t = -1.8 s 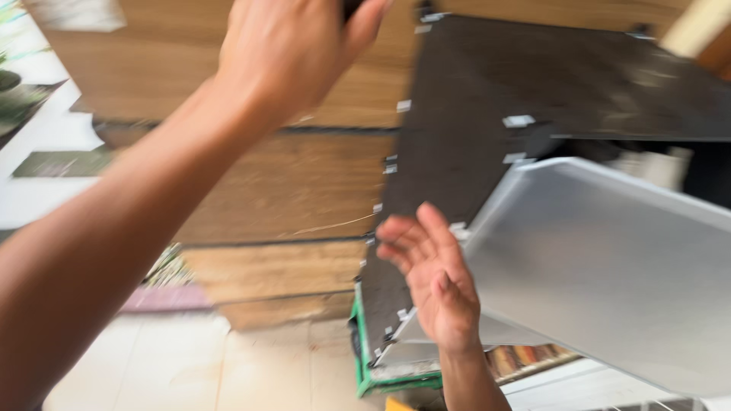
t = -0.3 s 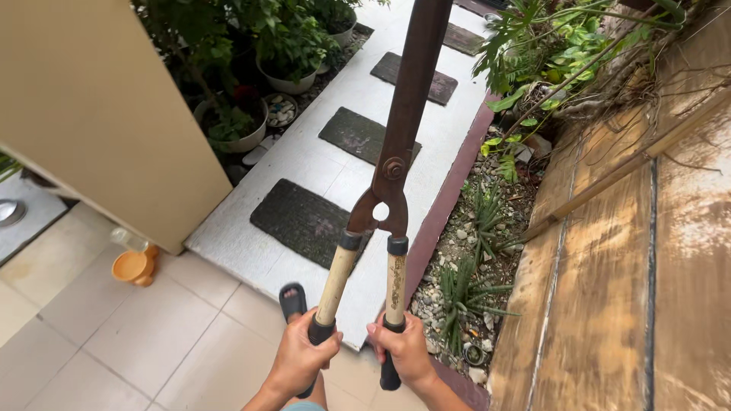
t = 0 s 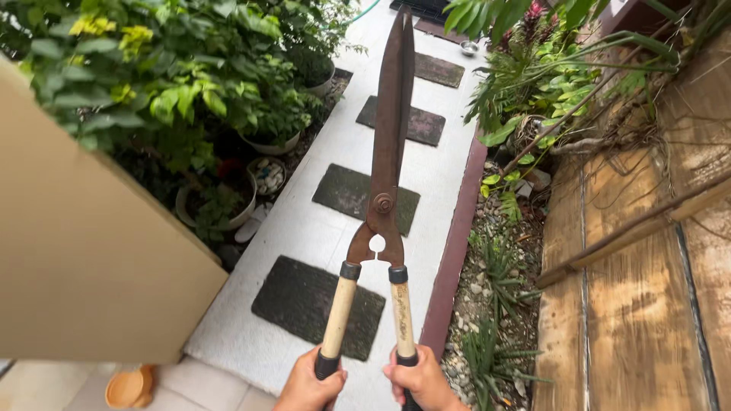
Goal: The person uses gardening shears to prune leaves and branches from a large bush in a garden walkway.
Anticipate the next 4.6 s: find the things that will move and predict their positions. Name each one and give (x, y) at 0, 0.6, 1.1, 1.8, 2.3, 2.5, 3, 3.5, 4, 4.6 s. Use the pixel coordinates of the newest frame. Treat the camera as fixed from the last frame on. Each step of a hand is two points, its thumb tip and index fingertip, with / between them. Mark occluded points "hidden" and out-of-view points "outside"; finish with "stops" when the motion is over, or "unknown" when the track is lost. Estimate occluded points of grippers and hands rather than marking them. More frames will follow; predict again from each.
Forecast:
rusty hedge shears with wooden handles: (382, 211) (402, 19) outside outside outside outside outside outside outside outside
left hand: (339, 377)/(331, 372) (358, 84)/(353, 86) outside outside outside outside outside outside outside outside
right hand: (392, 368)/(401, 369) (396, 103)/(402, 106) (399, 0)/(402, 4) outside outside outside outside outside outside outside

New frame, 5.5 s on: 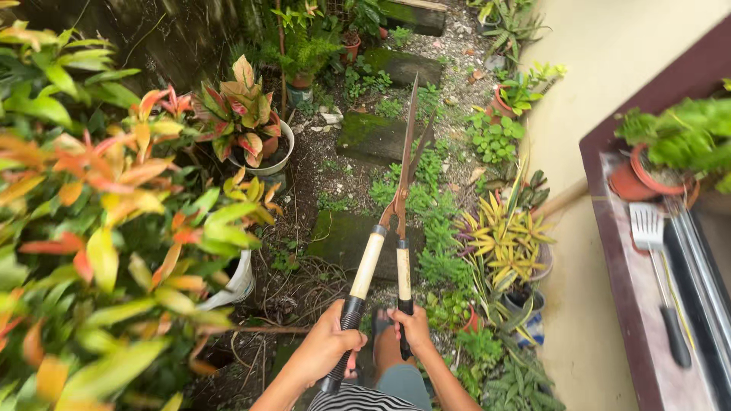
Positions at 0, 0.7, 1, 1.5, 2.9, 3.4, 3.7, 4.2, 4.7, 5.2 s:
rusty hedge shears with wooden handles: (397, 205) (364, 21) outside outside outside outside outside outside outside outside
left hand: (363, 338)/(360, 316) (367, 68)/(358, 66) outside outside outside outside outside outside outside outside
right hand: (390, 310)/(396, 315) (377, 124)/(384, 125) (342, 64)/(347, 65) (311, 9)/(310, 14) outside outside (323, 10)/(323, 16) (337, 64)/(332, 62) (324, 49)/(320, 52) (344, 38)/(339, 40)

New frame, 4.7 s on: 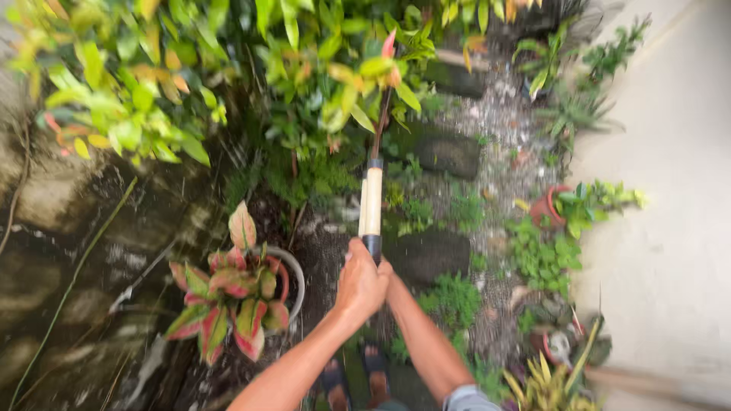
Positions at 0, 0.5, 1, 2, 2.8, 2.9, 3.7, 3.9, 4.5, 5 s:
rusty hedge shears with wooden handles: (375, 166) (382, 161) (384, 150) (396, 121) (393, 61) (392, 76) (401, 41) (410, 35) outside outside
left hand: (386, 255)/(363, 243) (394, 254)/(379, 248) (400, 225)/(381, 217) (393, 241)/(372, 230) (393, 164)/(374, 156) (391, 170)/(371, 169) (406, 108)/(391, 105) (413, 110)/(399, 119) (440, 40)/(410, 36) outside/(439, 13)
right hand: (354, 253)/(349, 252) (382, 227)/(373, 221) (376, 207)/(370, 207) (385, 200)/(386, 197) (373, 163)/(372, 159) (381, 164)/(380, 163) (375, 138)/(370, 146) (384, 129)/(377, 139) (398, 88)/(389, 96) (405, 110)/(407, 111)

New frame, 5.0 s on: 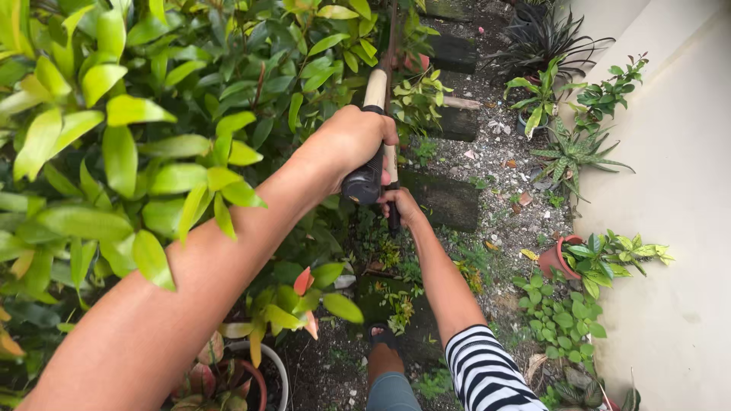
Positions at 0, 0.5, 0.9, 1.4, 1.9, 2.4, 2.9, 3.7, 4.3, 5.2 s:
rusty hedge shears with wooden handles: (380, 78) (373, 78) (373, 74) (392, 271) (358, 261) (355, 265) (357, 262) (360, 259) (366, 250) (361, 152)
left hand: (392, 133)/(392, 146) (387, 138)/(364, 137) (388, 143)/(376, 151) outside (350, 409)/(334, 399) (349, 391)/(333, 383) (358, 348)/(335, 333) (360, 359)/(346, 355) (357, 365)/(343, 349) (362, 252)/(352, 267)
right hand: (382, 199)/(385, 200) (371, 164)/(359, 170) (375, 163)/(365, 171) (383, 325)/(383, 313) (363, 326)/(358, 320) (364, 332)/(360, 319) (353, 322)/(343, 320) (362, 323)/(355, 326) (359, 317)/(353, 318) (353, 254)/(348, 258)

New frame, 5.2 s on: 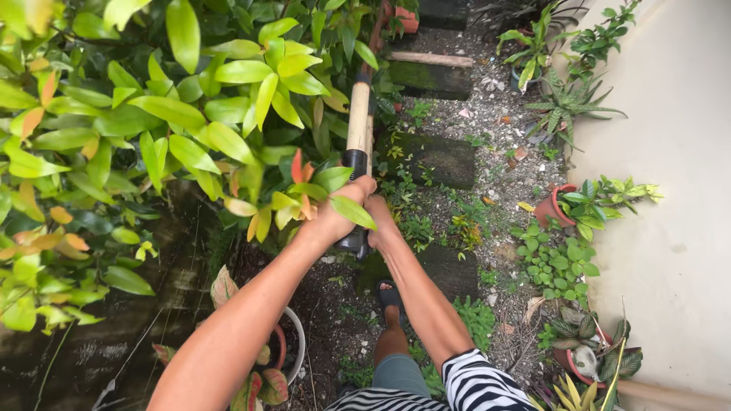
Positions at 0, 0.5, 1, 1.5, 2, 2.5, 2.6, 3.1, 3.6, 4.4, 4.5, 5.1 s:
rusty hedge shears with wooden handles: (362, 91) (358, 76) (386, 229) (376, 209) (367, 132) (373, 121) (375, 129) (370, 73) (374, 52) (429, 266) (429, 281) (346, 243)
left hand: (370, 182)/(362, 198) (370, 176)/(364, 172) (356, 381)/(334, 359) (361, 328)/(347, 316) (378, 196)/(368, 195) (378, 187)/(368, 178) (375, 203)/(366, 196) (377, 152)/(361, 141) (390, 122)/(378, 124) (386, 382)/(379, 368) (390, 408)/(376, 393) (359, 364)/(339, 353)
right hand: (358, 198)/(353, 203) (349, 187)/(343, 189) (362, 270)/(367, 264) (358, 274)/(355, 270) (363, 208)/(359, 212) (367, 186)/(360, 188) (373, 196)/(366, 194) (360, 156)/(357, 167) (382, 147)/(380, 152) (408, 341)/(413, 343) (407, 360)/(413, 362) (322, 313)/(325, 315)

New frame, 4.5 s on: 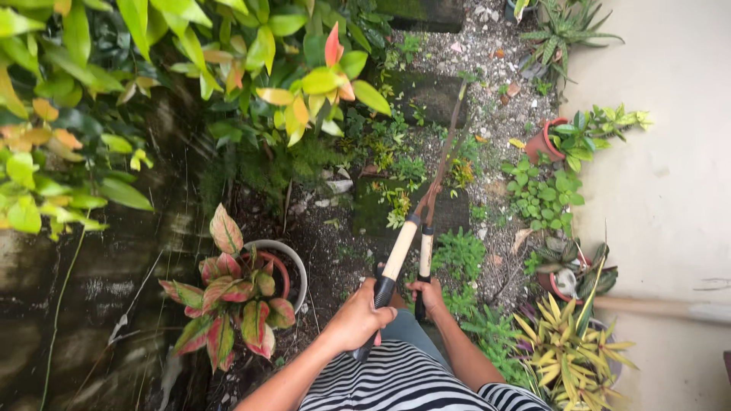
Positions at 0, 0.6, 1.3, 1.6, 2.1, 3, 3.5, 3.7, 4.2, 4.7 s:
rusty hedge shears with wooden handles: (426, 203) (343, 168) (361, 113) (356, 122) (350, 88) outside (360, 104) (354, 91) (376, 7) (412, 40)
left hand: (394, 310)/(380, 300) (363, 269)/(343, 262) (373, 197)/(348, 186) (372, 195)/(351, 190) (367, 136)/(353, 134) (385, 23)/(368, 25) (383, 159)/(367, 159) (376, 148)/(360, 150) (416, 73)/(400, 77) (458, 93)/(444, 95)
right hand: (406, 282)/(411, 284) (323, 243)/(325, 245) (339, 185)/(335, 186) (353, 203)/(351, 203) (344, 146)/(341, 151) (362, 60)/(356, 70) (350, 166)/(344, 168) (343, 157)/(340, 165) (391, 106)/(390, 110) (434, 122)/(434, 123)

